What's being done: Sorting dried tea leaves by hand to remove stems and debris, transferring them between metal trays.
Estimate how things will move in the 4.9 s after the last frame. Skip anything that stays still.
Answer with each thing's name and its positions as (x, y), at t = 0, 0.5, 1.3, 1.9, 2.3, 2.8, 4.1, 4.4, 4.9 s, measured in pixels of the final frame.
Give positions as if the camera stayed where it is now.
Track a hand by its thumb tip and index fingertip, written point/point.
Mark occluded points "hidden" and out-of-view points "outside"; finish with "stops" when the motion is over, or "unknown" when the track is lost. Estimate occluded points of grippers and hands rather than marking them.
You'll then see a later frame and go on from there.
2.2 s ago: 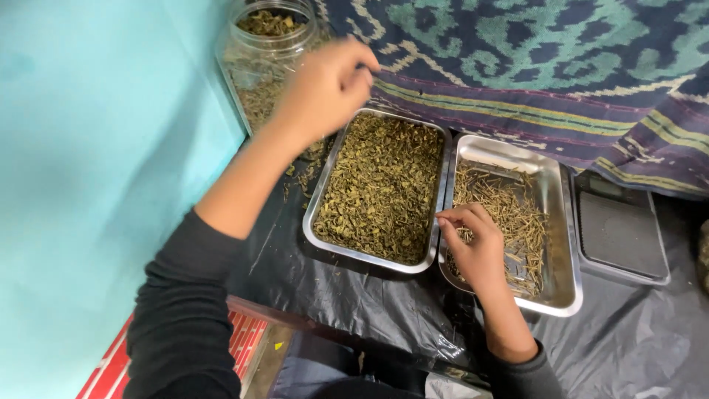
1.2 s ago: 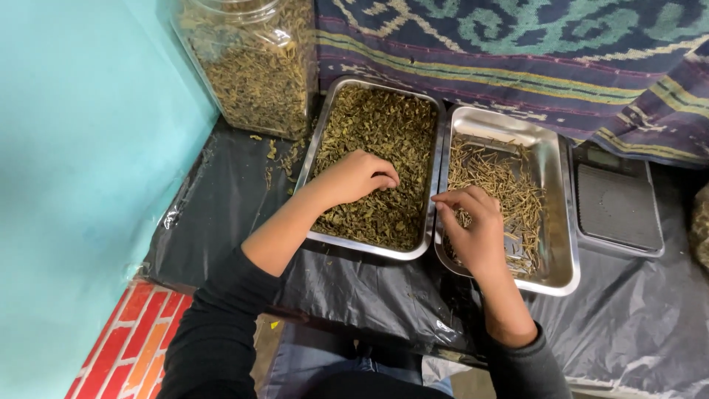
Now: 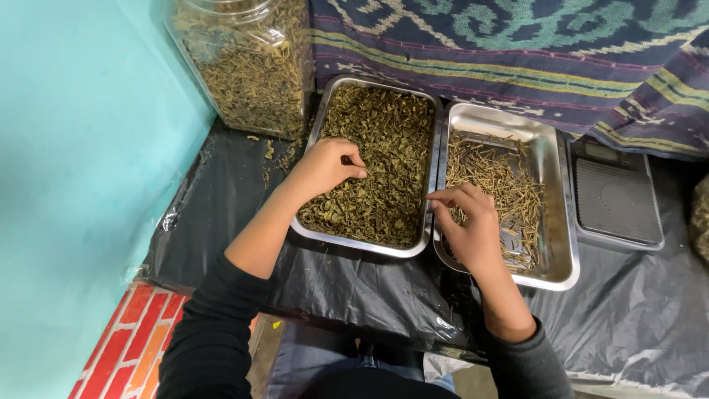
left hand: (365, 173)/(361, 169) (385, 185)/(383, 183) (365, 182)/(375, 179) (372, 186)/(377, 189) (383, 194)/(388, 185) (392, 188)/(397, 186) (328, 126)/(354, 117) (351, 145)/(368, 129) (355, 150)/(367, 141)
right hand: (435, 204)/(431, 198) (410, 201)/(413, 195) (496, 183)/(493, 184) (524, 176)/(523, 172) (511, 178)/(510, 173) (479, 182)/(474, 180) (457, 187)/(451, 180) stops

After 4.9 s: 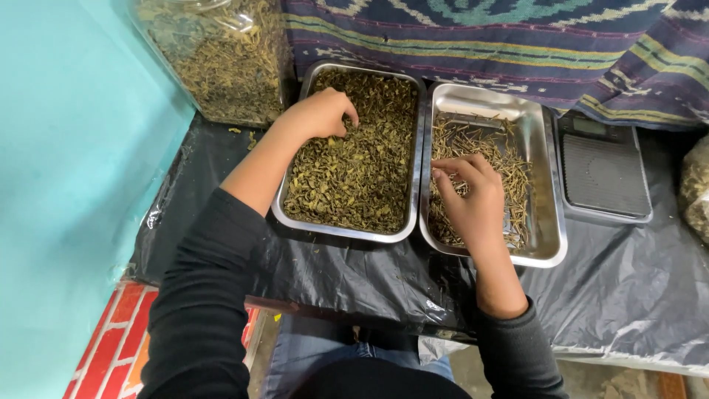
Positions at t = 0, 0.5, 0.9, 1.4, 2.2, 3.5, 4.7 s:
small bunch of dried tea leaves: (345, 124) (350, 105) (349, 122) outside hidden hidden hidden
left hand: (341, 137)/(353, 127) (353, 118)/(367, 105) (353, 136)/(368, 130) outside outside outside outside

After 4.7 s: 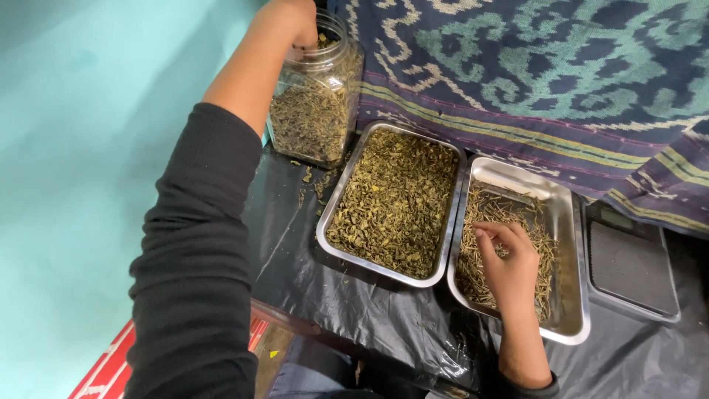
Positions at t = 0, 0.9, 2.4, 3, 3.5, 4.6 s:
thin tea stem: hidden hidden hidden (398, 205) (420, 246) hidden
left hand: (301, 40)/(299, 44) (396, 207)/(395, 206) (397, 215)/(399, 215) (391, 207)/(398, 202) (419, 248)/(412, 230) (388, 223)/(394, 204)
right hand: (477, 233)/(475, 226) (491, 238)/(480, 229) (469, 241)/(458, 233) (477, 239)/(465, 232) (421, 248)/(425, 243) (515, 241)/(510, 230)

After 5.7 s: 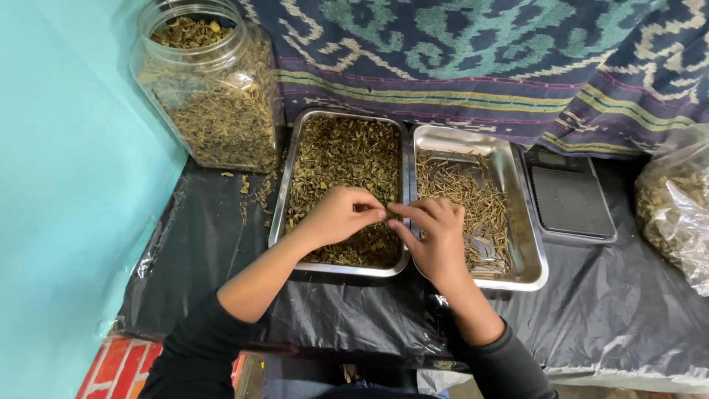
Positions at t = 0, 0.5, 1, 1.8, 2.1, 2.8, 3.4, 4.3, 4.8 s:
small bunch of dried tea leaves: hidden hidden hidden hidden hidden (349, 188) (362, 177) (365, 189) (344, 147)
thin tea stem: (388, 215) (455, 201) hidden hidden hidden hidden hidden hidden hidden
left hand: (384, 210)/(386, 215) (341, 216)/(346, 210) (337, 194)/(339, 196) (370, 171)/(368, 177) (351, 204)/(357, 185) (358, 183)/(364, 176) (367, 175)/(372, 166) (372, 188)/(377, 180) (341, 138)/(345, 129)
right hand: (393, 223)/(393, 209) (456, 198)/(463, 199) (496, 190)/(505, 177) (471, 195)/(467, 186) (455, 201)/(455, 188) (454, 200)/(452, 188) (450, 202)/(447, 191) (413, 208)/(415, 208) (478, 208)/(493, 182)

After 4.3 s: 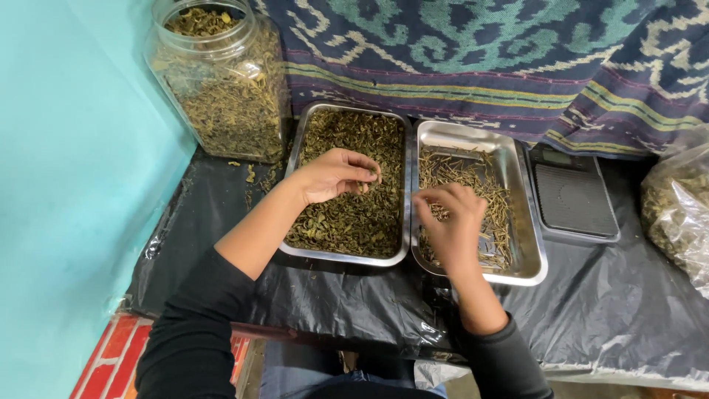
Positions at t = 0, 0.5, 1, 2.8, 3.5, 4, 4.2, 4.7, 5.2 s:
small bunch of dried tea leaves: (370, 178) (350, 136) outside hidden hidden hidden hidden hidden hidden
left hand: (376, 178)/(382, 170) (347, 127)/(352, 118) outside unknown
right hand: (416, 198)/(418, 197) (481, 201)/(497, 175) (461, 202)/(473, 176) (459, 201)/(467, 182) (458, 199)/(460, 184) (454, 202)/(454, 187) (437, 203)/(434, 193) (417, 213)/(413, 202) (414, 215)/(410, 204)

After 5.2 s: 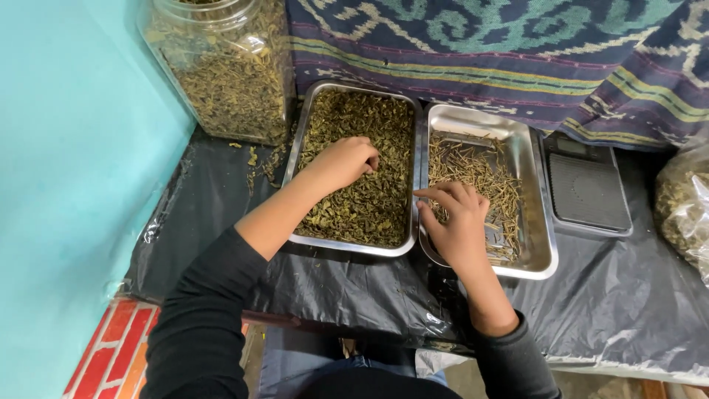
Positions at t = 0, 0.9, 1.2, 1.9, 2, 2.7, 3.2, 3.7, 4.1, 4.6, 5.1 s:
left hand: (370, 171)/(369, 172) (392, 194)/(380, 195) (393, 195)/(387, 196) (368, 230)/(386, 220) (368, 213)/(381, 204) (358, 229)/(354, 227) (361, 226)/(360, 222) (364, 229)/(369, 229) (368, 202)/(365, 205) (365, 231)/(362, 229) (372, 186)/(369, 186)
right hand: (421, 205)/(417, 194) (402, 207)/(403, 191) (404, 205)/(408, 202) (491, 185)/(513, 174) (491, 183)/(510, 173) (483, 186)/(497, 177) (478, 188)/(489, 176) stops

